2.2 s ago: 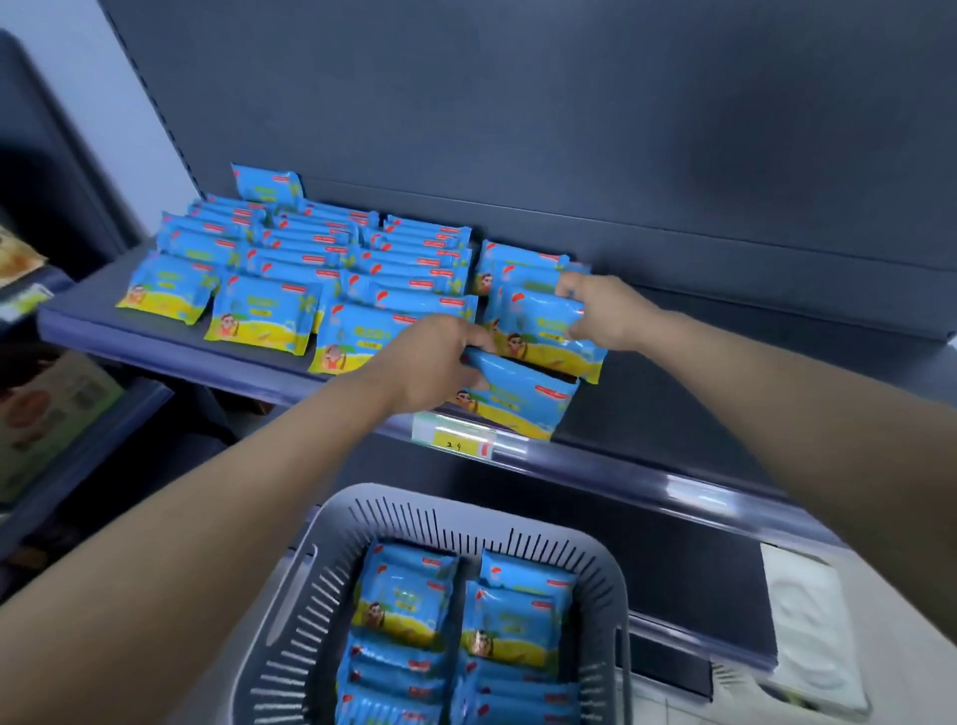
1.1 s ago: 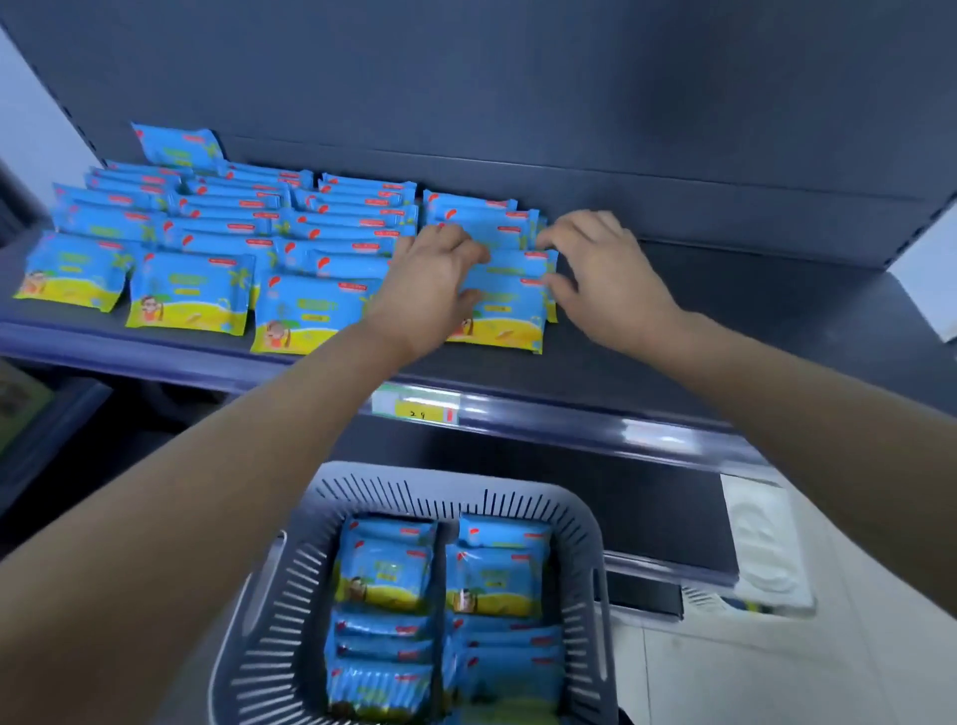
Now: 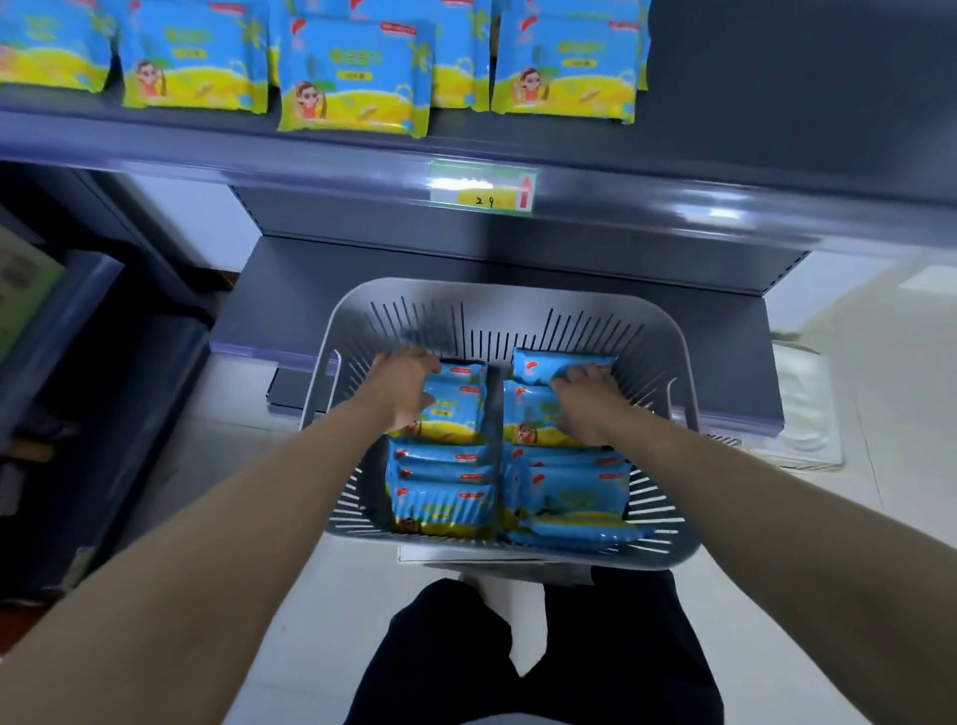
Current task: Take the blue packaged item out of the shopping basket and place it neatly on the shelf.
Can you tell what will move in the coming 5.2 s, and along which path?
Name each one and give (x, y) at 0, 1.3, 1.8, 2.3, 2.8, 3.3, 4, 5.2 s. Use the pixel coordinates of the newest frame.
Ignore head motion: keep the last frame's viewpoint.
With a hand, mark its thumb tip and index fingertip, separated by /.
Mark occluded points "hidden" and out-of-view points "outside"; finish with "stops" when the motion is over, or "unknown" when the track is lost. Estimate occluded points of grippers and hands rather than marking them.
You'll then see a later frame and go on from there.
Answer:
blue and yellow wipes pack: (443, 410) (443, 423) (516, 227) (561, 81) (549, 78) (561, 87) stops
blue and yellow wipes pack: (541, 414) (528, 345) (623, 65) (608, 20) outside stops
blue and yellow wipes pack: (458, 371) (458, 371) (458, 371) (458, 371) (458, 371) (458, 371) (443, 392) (590, 184)
blue and yellow wipes pack: (556, 365) (556, 365) (556, 365) (556, 365) (556, 365) (556, 365) (545, 381) (682, 4)
left hand: (431, 393)/(436, 361) (418, 433)/(413, 418) (482, 228)/(472, 214) (520, 83)/(526, 37) (535, 63)/outside (515, 150)/(514, 101) (425, 388)/(423, 357) (563, 185)/(559, 154)
right hand: (560, 419)/(555, 379) (559, 335)/(553, 319) (659, 92)/(656, 39) (599, 40)/(599, 0) outside (610, 155)/(604, 128) (578, 384)/(568, 355) (739, 0)/outside

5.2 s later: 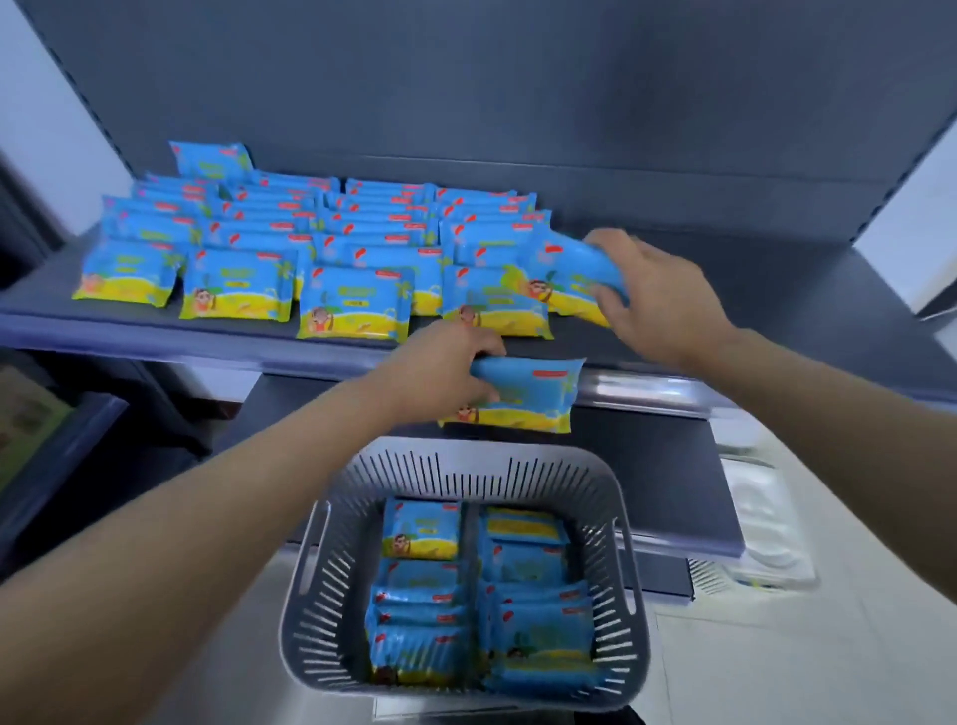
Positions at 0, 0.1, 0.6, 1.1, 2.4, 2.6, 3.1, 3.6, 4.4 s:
blue and yellow wipes pack: (517, 393) (557, 337) (654, 254) (604, 246) stops
blue and yellow wipes pack: (570, 278) (597, 233) (638, 203) (613, 206) stops
blue and yellow wipes pack: hidden hidden hidden hidden (426, 592) (426, 592) (434, 589) (428, 597) (623, 317)
blue and yellow wipes pack: hidden hidden hidden hidden (535, 574) (529, 584) (517, 602) (523, 556) (660, 278)
left hand: (499, 395)/(496, 372) (528, 345)/(527, 322) (633, 254)/(633, 236) (598, 234)/(595, 212) (483, 497)/(482, 463) (457, 582)/(457, 543) (416, 633)/(425, 597) (409, 651)/(410, 626) (592, 302)/(611, 296)
right hand: (599, 286)/(590, 240) (635, 241)/(624, 194) (652, 199)/(649, 174) (635, 190)/(617, 182) (531, 494)/(521, 466) (530, 596)/(525, 570) (562, 628)/(556, 610) (544, 545)/(542, 536) (673, 281)/(669, 257)

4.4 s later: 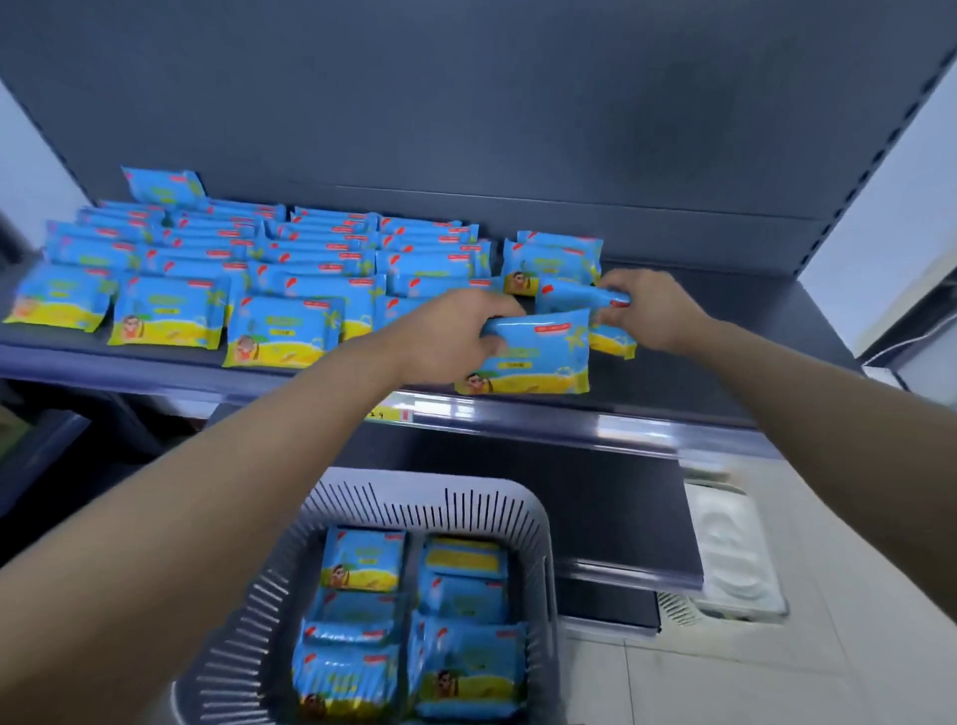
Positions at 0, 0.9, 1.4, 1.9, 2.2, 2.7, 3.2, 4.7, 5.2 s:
blue and yellow wipes pack: (529, 354) (556, 322) (546, 327) (546, 327) (546, 327) (546, 327) (546, 327) hidden hidden
blue and yellow wipes pack: (586, 311) (566, 271) (566, 271) (566, 271) (566, 271) (566, 271) (566, 271) hidden hidden
blue and yellow wipes pack: hidden hidden hidden hidden hidden (444, 632) (472, 650) (537, 324) (565, 332)
blue and yellow wipes pack: (465, 558) (465, 558) (465, 558) (465, 558) (449, 555) (456, 539) (468, 517) (563, 286) (560, 291)
left hand: (498, 339)/(518, 333) (550, 296)/(556, 279) (490, 321)/(491, 299) (364, 551)/(369, 529) (347, 579)/(351, 549) (412, 635)/(417, 596) (438, 642)/(440, 620) (498, 316)/(500, 308) (524, 323)/(505, 301)
right hand: (598, 315)/(597, 290) (603, 241)/(597, 234) (543, 319)/(538, 301) (452, 565)/(450, 535) (483, 585)/(464, 551) (484, 546)/(476, 530) (493, 514)/(486, 507) (581, 294)/(594, 267) (604, 285)/(605, 262)

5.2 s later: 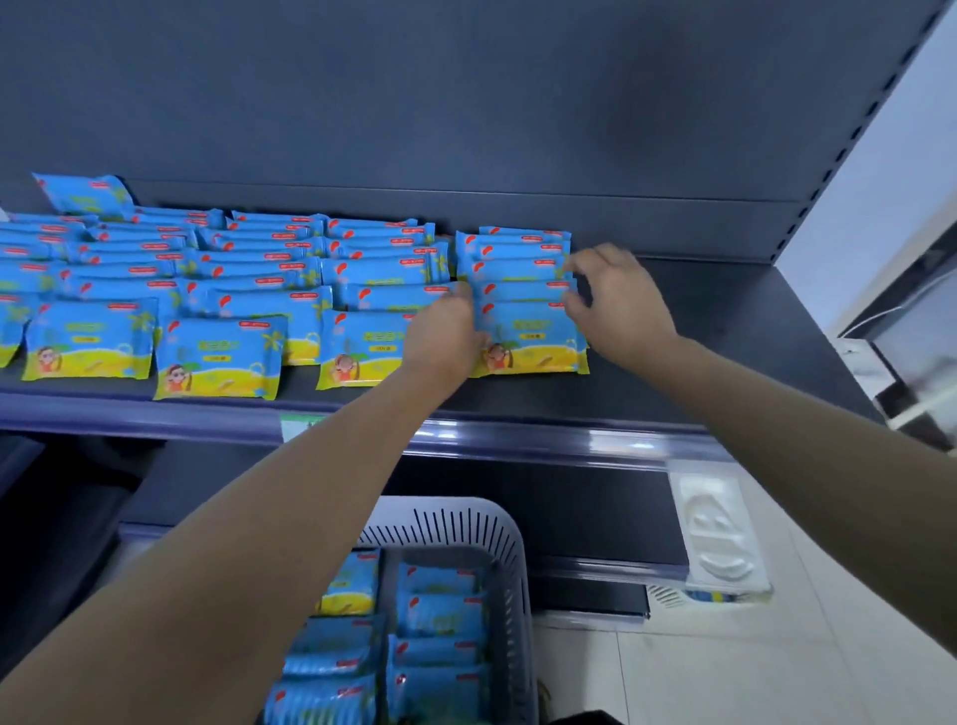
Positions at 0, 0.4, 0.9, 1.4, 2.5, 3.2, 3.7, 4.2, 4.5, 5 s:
blue and yellow wipes pack: hidden hidden hidden (428, 657) (474, 455) (505, 352) (525, 347) stops
blue and yellow wipes pack: hidden outside outside (434, 595) (531, 362) (530, 300) stops
left hand: (485, 332)/(464, 308) (408, 505)/(403, 479) (357, 662)/(361, 633) (388, 675)/(393, 649) (429, 462)/(413, 455) (471, 341)/(465, 325) (496, 340)/(482, 297) (349, 517)/(345, 485) (306, 640)/(309, 600) (311, 604)/(316, 566)
right hand: (568, 287)/(569, 262) (444, 545)/(440, 512) outside/(462, 712) (461, 569)/(457, 548) (562, 351)/(554, 313) (547, 318)/(561, 275) (580, 277)/(587, 264) (406, 522)/(401, 497) (406, 641)/(410, 610) (450, 631)/(451, 603)

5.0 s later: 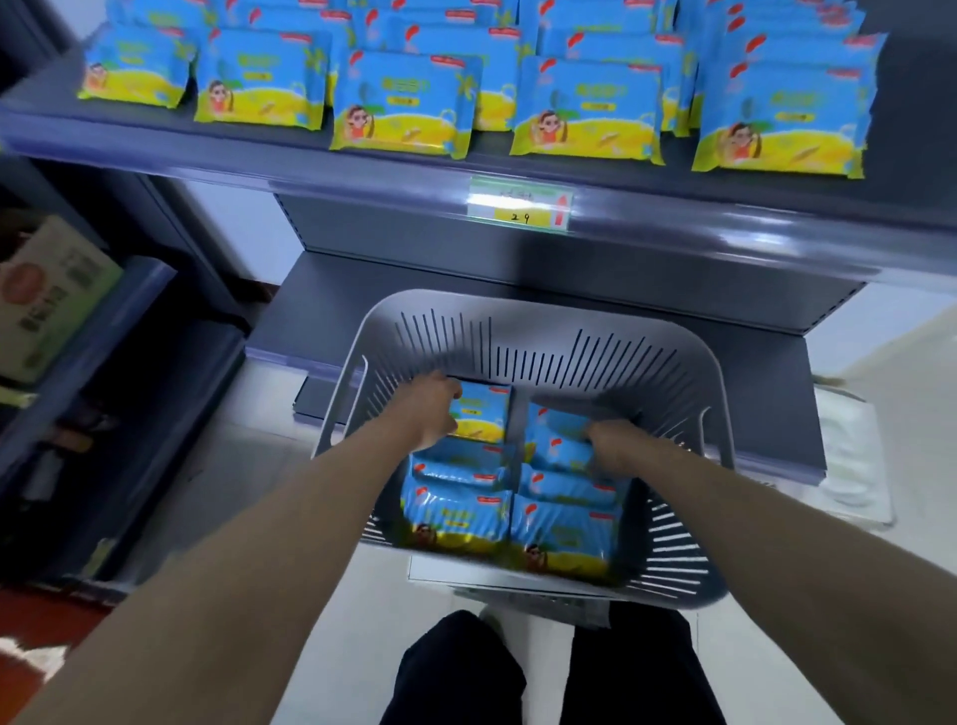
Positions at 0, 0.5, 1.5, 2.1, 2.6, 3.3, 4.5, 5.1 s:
blue and yellow wipes pack: (476, 411) (475, 413) (632, 62) (610, 105) (600, 113) stops
blue and yellow wipes pack: (565, 453) (582, 419) (781, 120) (762, 104) (784, 103) stops
blue and yellow wipes pack: hidden hidden (463, 472) (463, 472) (463, 472) (463, 472) (508, 398) (811, 143)
blue and yellow wipes pack: (558, 420) (558, 420) (558, 420) (558, 420) (558, 420) (563, 439) (594, 337) outside
left hand: (454, 416)/(456, 384) (450, 423)/(457, 378) (607, 66)/(617, 10) (601, 101)/(601, 44) (591, 98)/(606, 21) (473, 428)/(474, 391) (510, 375)/(507, 364) (802, 110)/(845, 69)
right hand: (590, 468)/(587, 447) (599, 417)/(591, 405) (821, 97)/(786, 24) (781, 97)/(811, 14) (809, 107)/(816, 33) (574, 440)/(573, 415) (607, 334)/(601, 304) outside

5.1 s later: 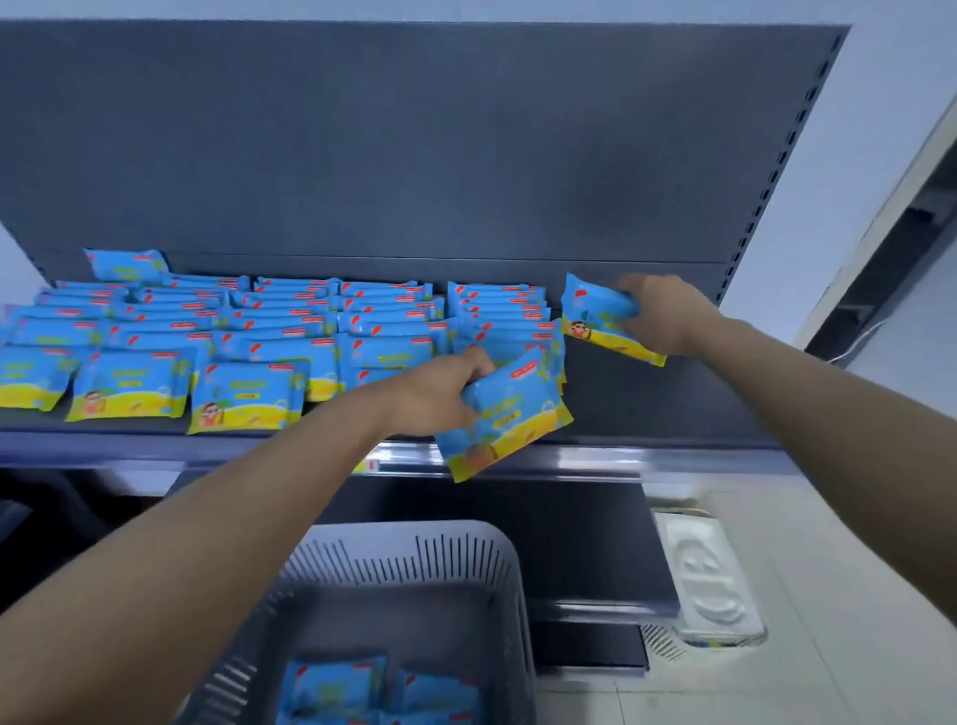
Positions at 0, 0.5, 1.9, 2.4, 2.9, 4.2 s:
blue and yellow wipes pack: (504, 414) (607, 354) (596, 330) stops
blue and yellow wipes pack: (335, 685) (335, 685) (335, 685) (335, 685) (348, 685) (533, 410)
blue and yellow wipes pack: (437, 694) (437, 694) (437, 694) (437, 694) (416, 696) (622, 335)
left hand: (471, 416)/(489, 392) (573, 348)/(597, 337) (505, 312)/(509, 291) (318, 612)/(326, 584) outside/(322, 681) (510, 416)/(508, 394)
right hand: (634, 320)/(623, 310) (615, 300)/(607, 283) (547, 288)/(538, 274) (386, 600)/(382, 577) outside (637, 334)/(630, 307)

